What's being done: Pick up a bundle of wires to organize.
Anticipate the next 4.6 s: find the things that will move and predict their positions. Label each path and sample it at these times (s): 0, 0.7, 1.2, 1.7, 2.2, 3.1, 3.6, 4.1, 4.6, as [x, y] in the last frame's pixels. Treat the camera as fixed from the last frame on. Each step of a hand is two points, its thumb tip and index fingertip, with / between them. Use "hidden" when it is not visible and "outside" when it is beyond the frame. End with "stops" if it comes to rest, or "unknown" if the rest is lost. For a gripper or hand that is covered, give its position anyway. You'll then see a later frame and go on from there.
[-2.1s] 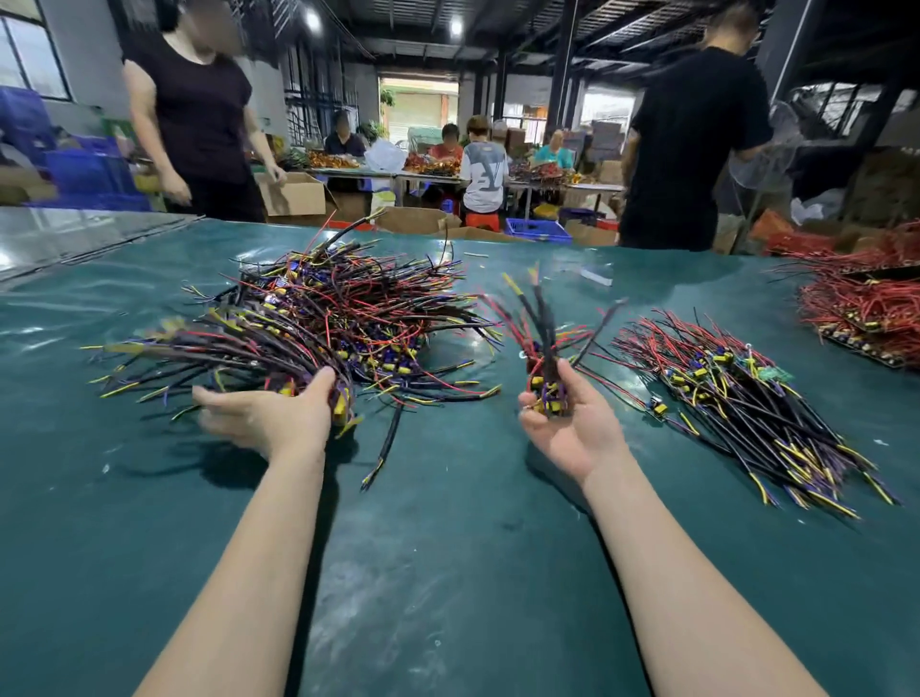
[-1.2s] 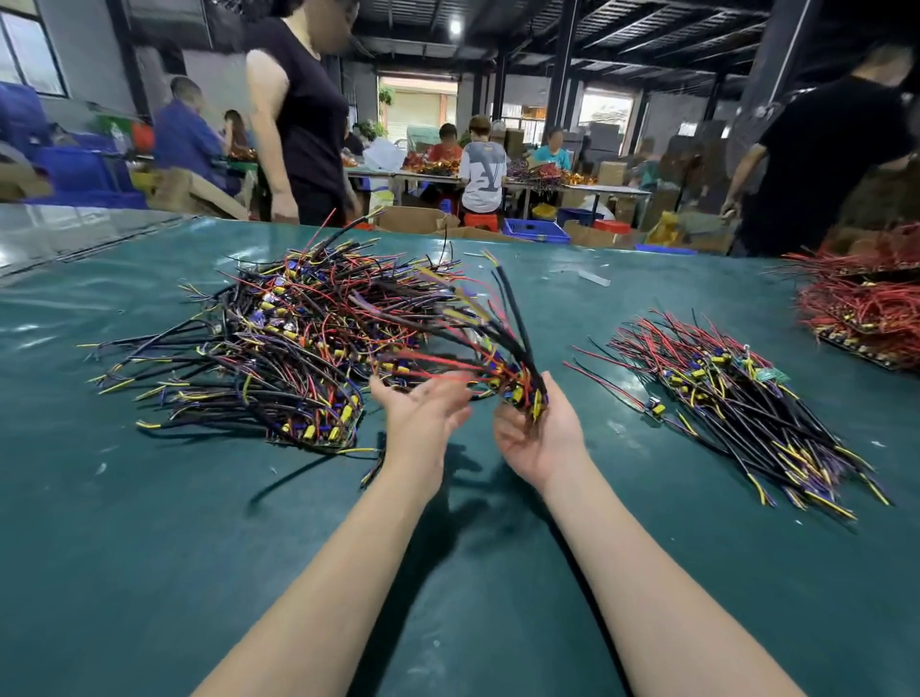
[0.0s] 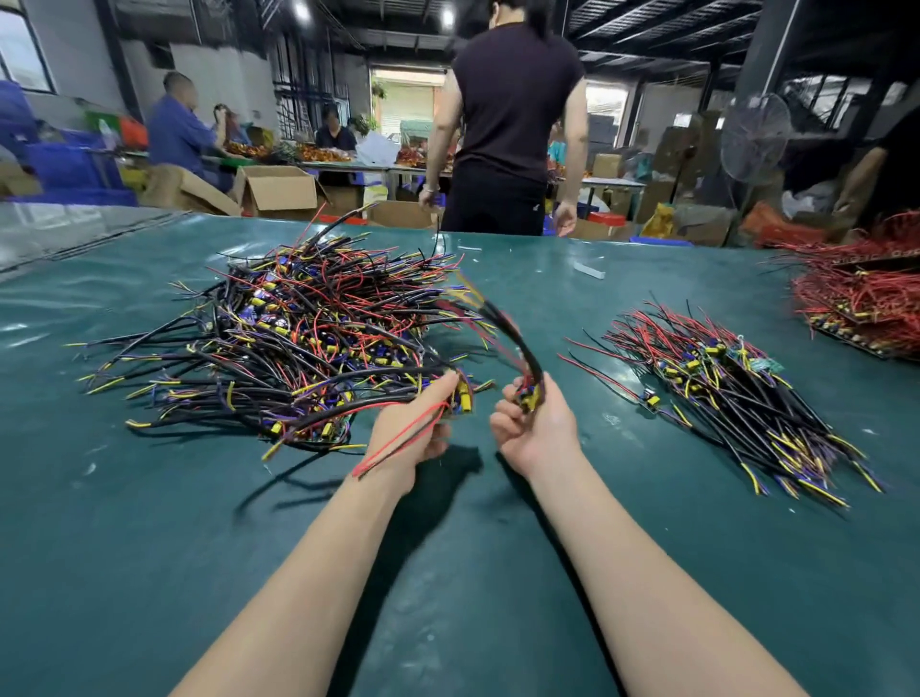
small circuit board with red and black wires: [528, 388] [493, 357] [469, 380] [476, 385] [483, 387] [503, 384] [537, 378] [449, 385] [463, 401]
left hand: [462, 364]/[450, 396] [425, 366]/[418, 396] [473, 393]/[464, 373] [471, 372]/[470, 399] [483, 369]/[463, 434] [464, 372]/[459, 418] [395, 379]/[373, 393] [442, 354]/[472, 361] [462, 376]/[466, 394]
right hand: [529, 371]/[517, 383] [495, 372]/[493, 363] [467, 371]/[455, 384] [467, 368]/[458, 391] [475, 361]/[468, 408] [513, 346]/[496, 392] [521, 352]/[517, 344] [457, 378]/[420, 357] [457, 381]/[453, 390]

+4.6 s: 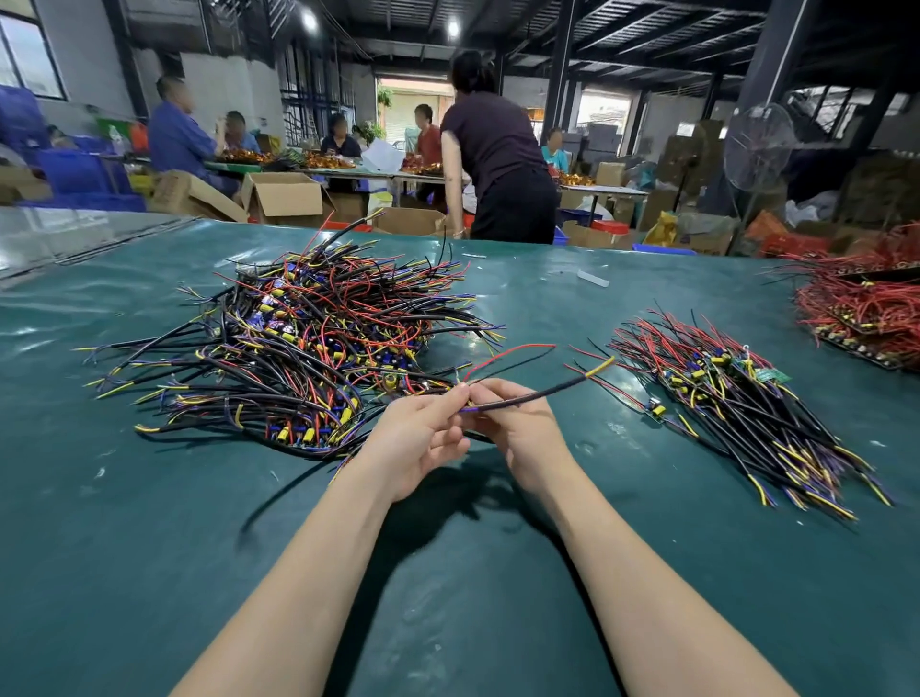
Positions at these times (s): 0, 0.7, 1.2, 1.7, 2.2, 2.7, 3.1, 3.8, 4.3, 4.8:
small circuit board with red and black wires: [469, 410] [464, 415] [477, 416] [469, 421] [481, 427] [472, 433] [474, 442] [479, 456] stops
left hand: [468, 384]/[472, 403] [468, 442]/[485, 426] [485, 437]/[497, 422] [476, 396]/[487, 419] [482, 414]/[494, 420] [480, 406]/[496, 421] [484, 415]/[502, 418] [488, 426]/[511, 428] [482, 447]/[509, 442] [487, 426]/[513, 434]
right hand: [463, 389]/[459, 398] [461, 394]/[464, 404] [487, 398]/[480, 397] [471, 396]/[473, 392] [477, 399]/[479, 387] [467, 397]/[465, 399] [487, 390]/[477, 383] [506, 384]/[498, 374] [523, 369]/[515, 363] [524, 366]/[517, 358]

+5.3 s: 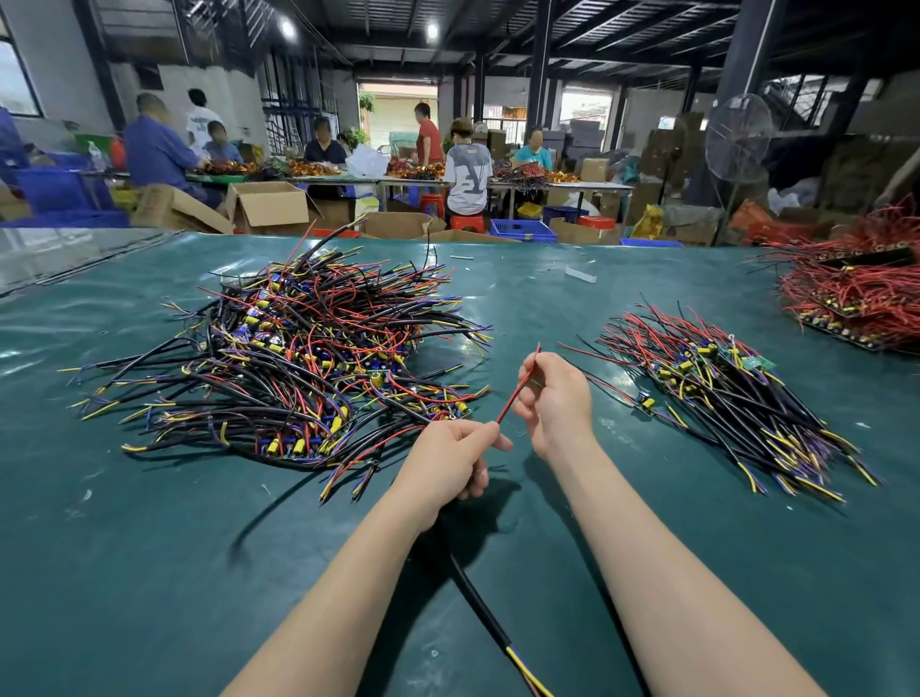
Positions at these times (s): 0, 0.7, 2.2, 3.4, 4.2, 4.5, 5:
small circuit board with red and black wires: [460, 463] [464, 467] [464, 444] [435, 435] [437, 466] [437, 457] [442, 424]
left hand: [493, 423]/[511, 447] [478, 442]/[501, 440] [476, 423]/[495, 410] [406, 387]/[402, 385] [330, 374]/[334, 373] [324, 368]/[331, 370] [436, 418]/[431, 408]
right hand: [529, 364]/[525, 366] [504, 370]/[498, 367] [552, 330]/[523, 348] [428, 445]/[421, 436] [429, 479]/[419, 470] [429, 468]/[417, 454] [436, 436]/[436, 425]

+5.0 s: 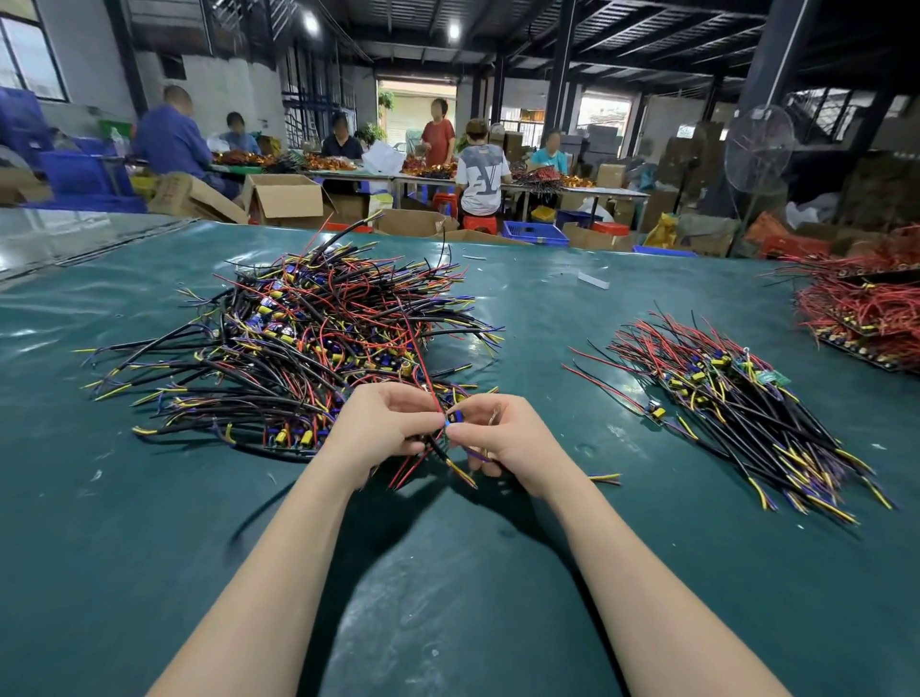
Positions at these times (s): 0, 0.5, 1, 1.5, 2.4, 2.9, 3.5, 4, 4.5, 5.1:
small circuit board with red and black wires: [450, 423] [452, 422] [441, 429] [427, 450] [426, 397] [420, 398] [438, 399] [428, 384] [428, 386] [422, 380]
left hand: [443, 416]/[439, 406] [447, 409]/[465, 400] [417, 382]/[412, 384] [344, 359]/[333, 360] [274, 331]/[275, 341] [413, 408]/[405, 385] [443, 417]/[453, 386] [430, 389]/[432, 373] [428, 390]/[435, 374] [423, 379]/[429, 370]
right hand: [443, 434]/[444, 423] [442, 430]/[453, 428] [431, 444]/[444, 432] [421, 471]/[429, 459] [459, 406]/[454, 407] [458, 401]/[451, 408] [456, 428]/[457, 451] [464, 417]/[472, 423] [467, 402]/[457, 431] [457, 403]/[443, 424]

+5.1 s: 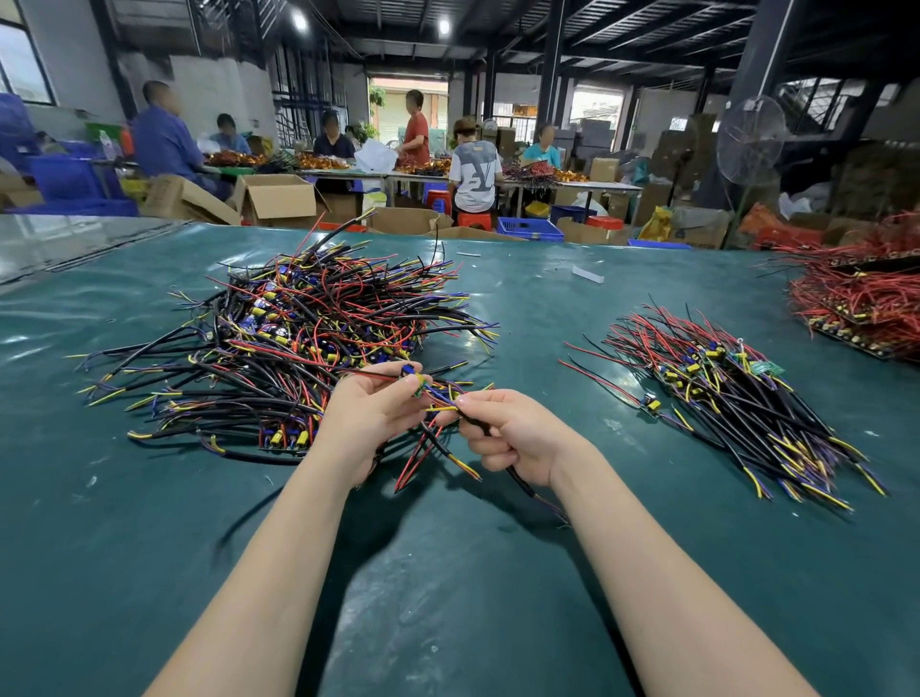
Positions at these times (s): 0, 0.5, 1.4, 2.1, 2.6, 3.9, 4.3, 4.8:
small circuit board with red and black wires: [417, 378] [413, 385] [407, 380] [393, 374] [363, 362] [325, 368] [317, 371] [307, 367]
left hand: [418, 376]/[424, 368] [416, 384]/[420, 375] [415, 385]/[389, 357] [395, 363]/[380, 359] [369, 354]/[348, 350] [320, 353]/[309, 357] [317, 360]/[302, 365] [306, 356]/[293, 363]
right hand: [453, 400]/[438, 421] [447, 403]/[444, 421] [439, 407]/[431, 424] [423, 423]/[416, 429] [426, 436]/[423, 441] [440, 460]/[467, 471] [467, 404]/[473, 422] [465, 435]/[467, 441]

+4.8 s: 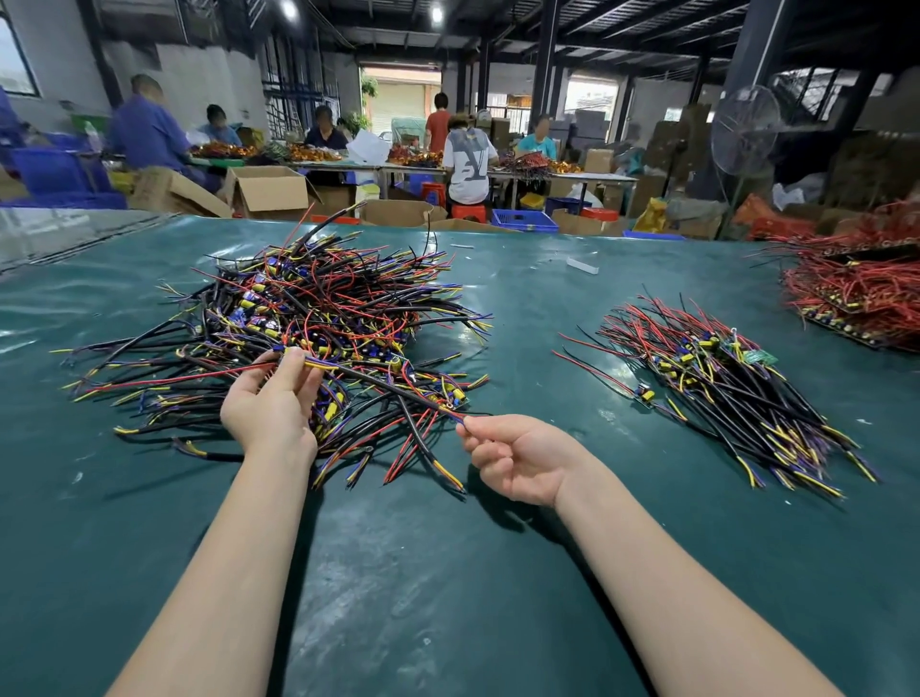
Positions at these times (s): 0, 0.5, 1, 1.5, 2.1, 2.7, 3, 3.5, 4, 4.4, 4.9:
small circuit board with red and black wires: [296, 359] [293, 361] [304, 369] [380, 349] [480, 414] [487, 418] [495, 428] [497, 465] [425, 378] [447, 353] [717, 355]
left hand: [296, 348]/[282, 356] [293, 348]/[278, 354] [305, 356]/[294, 365] [381, 340]/[398, 348] [473, 421]/[475, 423] [477, 430]/[482, 445] [480, 447]/[488, 467] [484, 495]/[501, 496] [437, 387]/[424, 381] [417, 344]/[439, 360] [452, 376]/[471, 386]
right hand: [458, 426]/[460, 432] [440, 457]/[450, 463] [408, 483]/[428, 461] [539, 354]/[455, 411] [471, 399]/[467, 397] [487, 397]/[489, 388] [521, 384]/[528, 377] [581, 378]/[584, 383] [448, 406]/[463, 421] [488, 392]/[484, 402] [741, 372]/[736, 362]

